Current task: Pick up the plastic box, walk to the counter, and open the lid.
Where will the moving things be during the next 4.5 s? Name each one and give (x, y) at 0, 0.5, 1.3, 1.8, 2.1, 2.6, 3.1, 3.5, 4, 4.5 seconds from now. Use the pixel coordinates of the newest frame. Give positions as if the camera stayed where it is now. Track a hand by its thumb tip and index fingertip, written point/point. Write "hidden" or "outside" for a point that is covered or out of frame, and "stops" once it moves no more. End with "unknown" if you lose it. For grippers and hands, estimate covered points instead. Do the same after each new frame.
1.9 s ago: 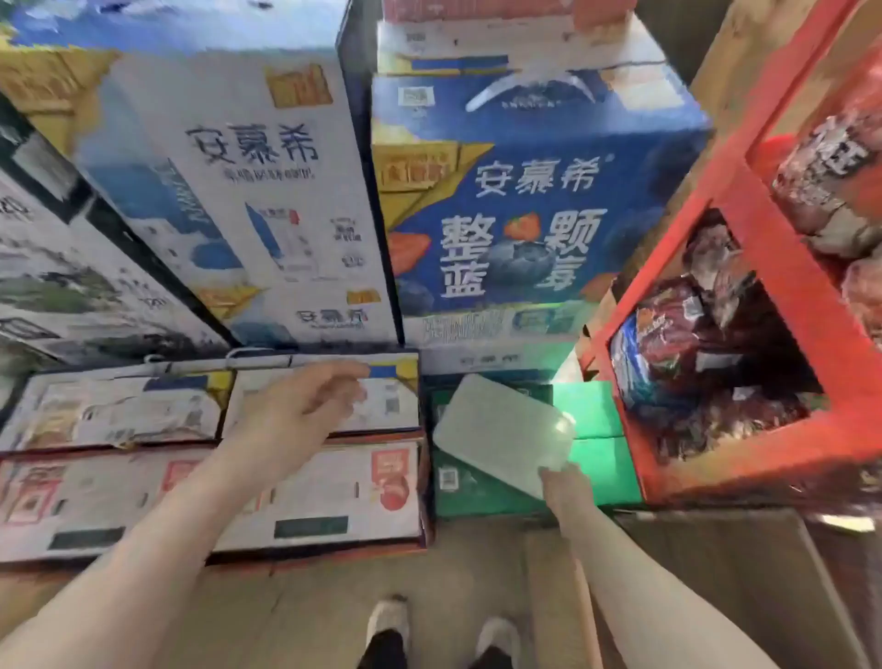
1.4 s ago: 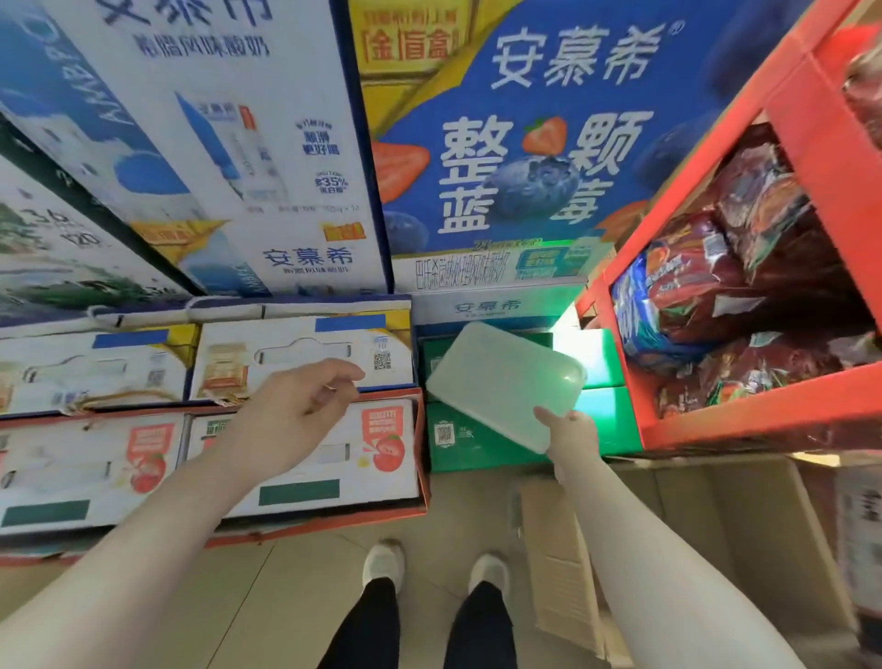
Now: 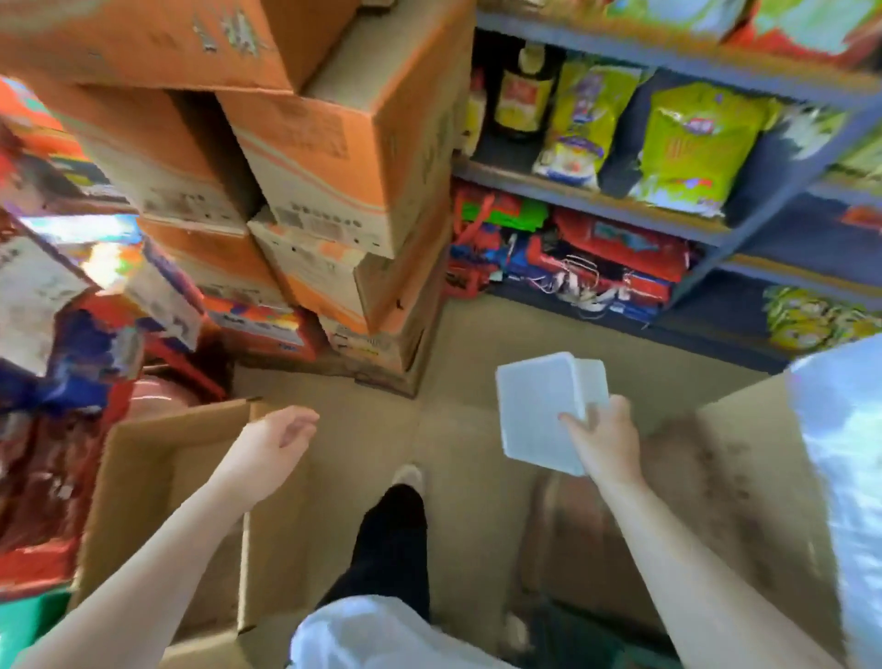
white plastic box: (551, 411) (635, 295) (819, 227) outside outside outside outside outside outside outside
clear plastic lid: (537, 412) (624, 293) (811, 221) outside outside outside outside outside outside outside
left hand: (312, 430)/(321, 415) (508, 189)/(514, 193) (725, 129)/(728, 136) outside outside outside outside outside outside outside
right hand: (562, 413)/(594, 409) (642, 291)/(670, 300) (832, 208)/(860, 229) outside outside outside outside outside outside outside

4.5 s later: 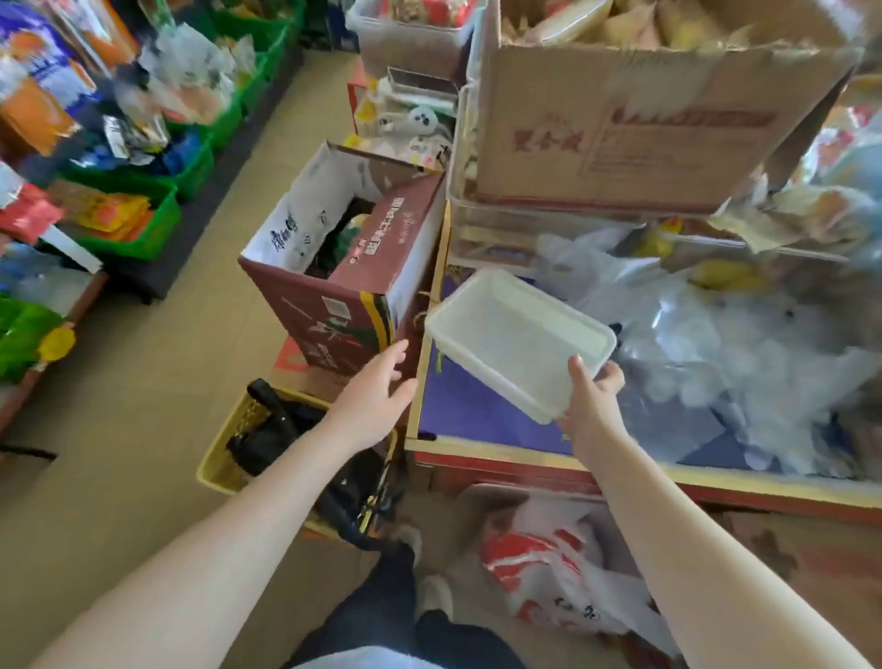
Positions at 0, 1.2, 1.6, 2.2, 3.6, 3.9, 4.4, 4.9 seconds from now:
white plastic box: (520, 345) (487, 297) (487, 297) (488, 296) (495, 302) (499, 304) (492, 303) (484, 303)
clear plastic lid: (520, 341) (488, 295) (488, 295) (487, 293) (510, 304) (512, 306) (506, 307) (491, 308)
left hand: (417, 374)/(409, 333) (484, 359)/(496, 309) (533, 400)/(535, 356) (468, 352)/(439, 315) (529, 357)/(507, 305) (528, 360)/(512, 305) (518, 362)/(502, 303) (508, 357)/(479, 304)
right hand: (574, 359)/(595, 357) (621, 454)/(640, 399) (614, 418)/(624, 401) (520, 352)/(510, 350) (524, 360)/(531, 358) (526, 360)/(528, 345) (521, 368)/(518, 328) (524, 383)/(520, 378)

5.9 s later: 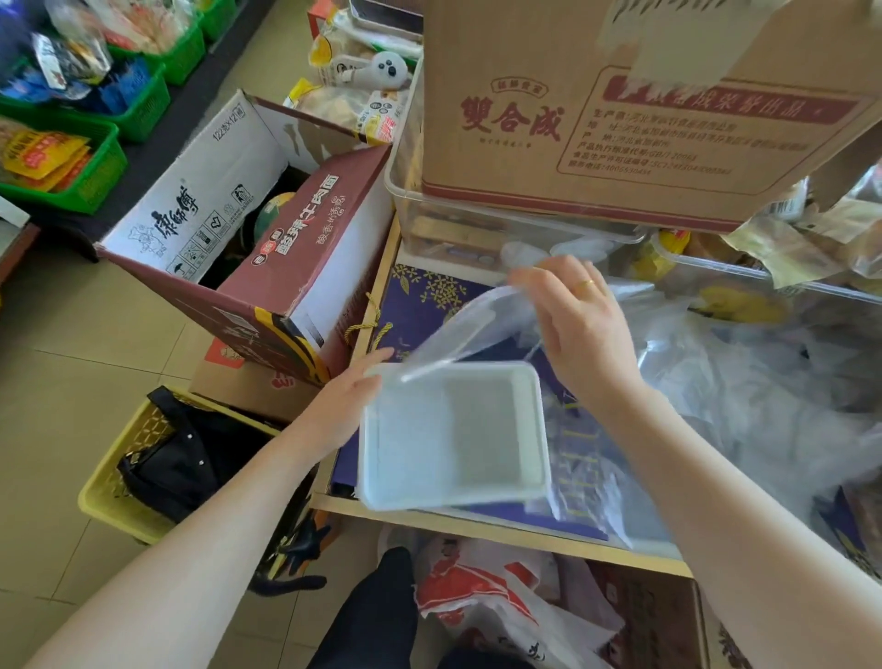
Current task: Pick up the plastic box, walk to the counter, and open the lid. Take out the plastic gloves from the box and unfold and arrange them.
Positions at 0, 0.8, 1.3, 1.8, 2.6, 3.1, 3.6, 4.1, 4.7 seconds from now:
white plastic box: (453, 435) (444, 361) (452, 349) stops
clear plastic lid: (510, 320) (468, 275) stops
bunch of clear disposable gloves: (620, 448) (620, 448) (620, 448) (737, 487) (755, 481) (608, 450) (713, 481) (584, 426) (587, 439)
left hand: (393, 374)/(402, 349) (365, 299)/(372, 298) (512, 391)/(520, 362) (611, 456)/(599, 430) (550, 376)/(554, 406) (491, 377)/(484, 395) (524, 362)/(475, 297) (505, 355)/(514, 372) (537, 362)/(540, 381)
right hand: (537, 301)/(517, 275) (565, 383)/(559, 357) (663, 458)/(713, 417) (750, 424)/(760, 447) (735, 391)/(737, 414) (664, 447)/(657, 458) (755, 409)/(740, 418) (546, 462)/(536, 454) (592, 421)/(579, 438)

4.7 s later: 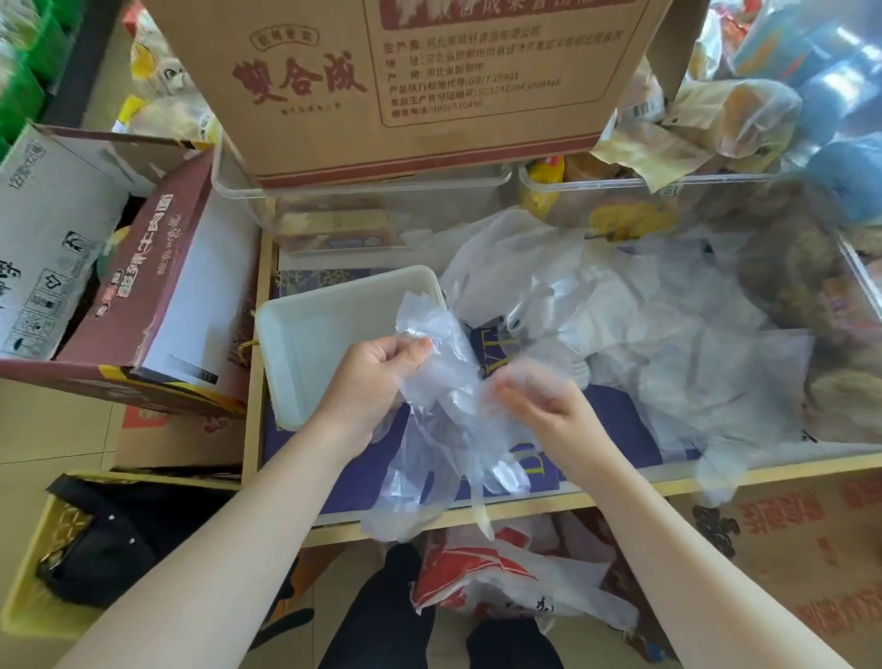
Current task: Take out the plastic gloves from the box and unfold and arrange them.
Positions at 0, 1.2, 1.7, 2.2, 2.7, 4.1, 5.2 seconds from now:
bunch of clear disposable gloves: (448, 414) (450, 392) (466, 401) (469, 393) (480, 387) (477, 407) (469, 376)
left hand: (428, 337)/(437, 356) (423, 377)/(449, 378) (401, 331)/(402, 337) (416, 315)/(435, 318) (416, 323)/(432, 330) (443, 366)/(453, 372) (403, 342)/(444, 339)
right hand: (495, 382)/(490, 402) (496, 334)/(502, 343) (528, 331)/(526, 325) (603, 319)/(605, 323) (550, 377)/(508, 366) (542, 350)/(548, 367) (663, 272)/(652, 279)

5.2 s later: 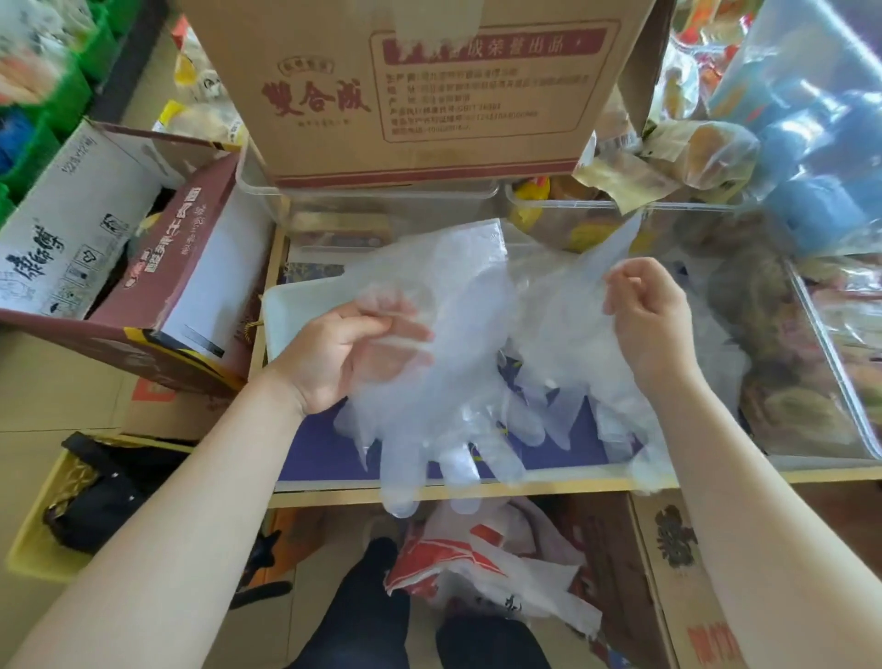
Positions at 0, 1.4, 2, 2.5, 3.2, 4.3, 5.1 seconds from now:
bunch of clear disposable gloves: (441, 359) (453, 391) (501, 390) (436, 397) (431, 396) (473, 416) (457, 427)
left hand: (386, 324)/(418, 321) (429, 361)/(440, 351) (344, 350)/(360, 341) (395, 349)/(393, 341) (400, 343)/(405, 346) (442, 388)/(443, 364) (428, 408)/(428, 397)
right hand: (618, 281)/(605, 285) (500, 313)/(493, 312) (623, 303)/(637, 326) (404, 359)/(412, 357) (429, 350)/(417, 333) (471, 355)/(449, 347) (505, 363)/(508, 321)

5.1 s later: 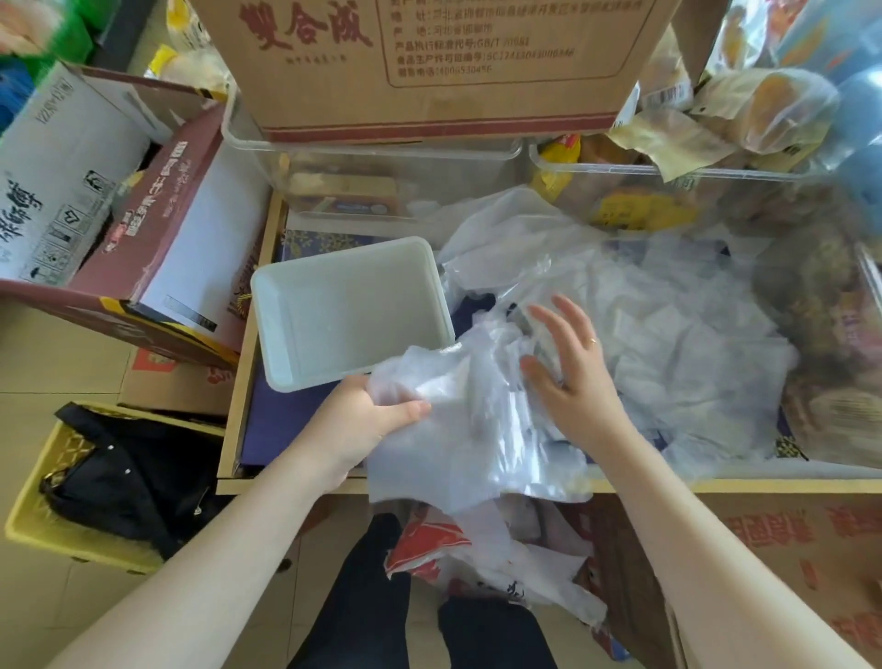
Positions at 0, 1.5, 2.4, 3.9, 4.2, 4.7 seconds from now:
bunch of clear disposable gloves: (462, 421) (457, 443) (455, 441) (487, 409) (486, 400) (486, 377)
left hand: (430, 399)/(431, 386) (417, 376)/(423, 395) (396, 359)/(432, 376) (446, 379)/(478, 384) (424, 373)/(458, 371) (433, 362)/(437, 350)
right hand: (519, 350)/(525, 304) (413, 371)/(419, 365) (437, 362)/(432, 362) (529, 363)/(551, 382) (532, 376)/(528, 379) (531, 360)/(548, 367)

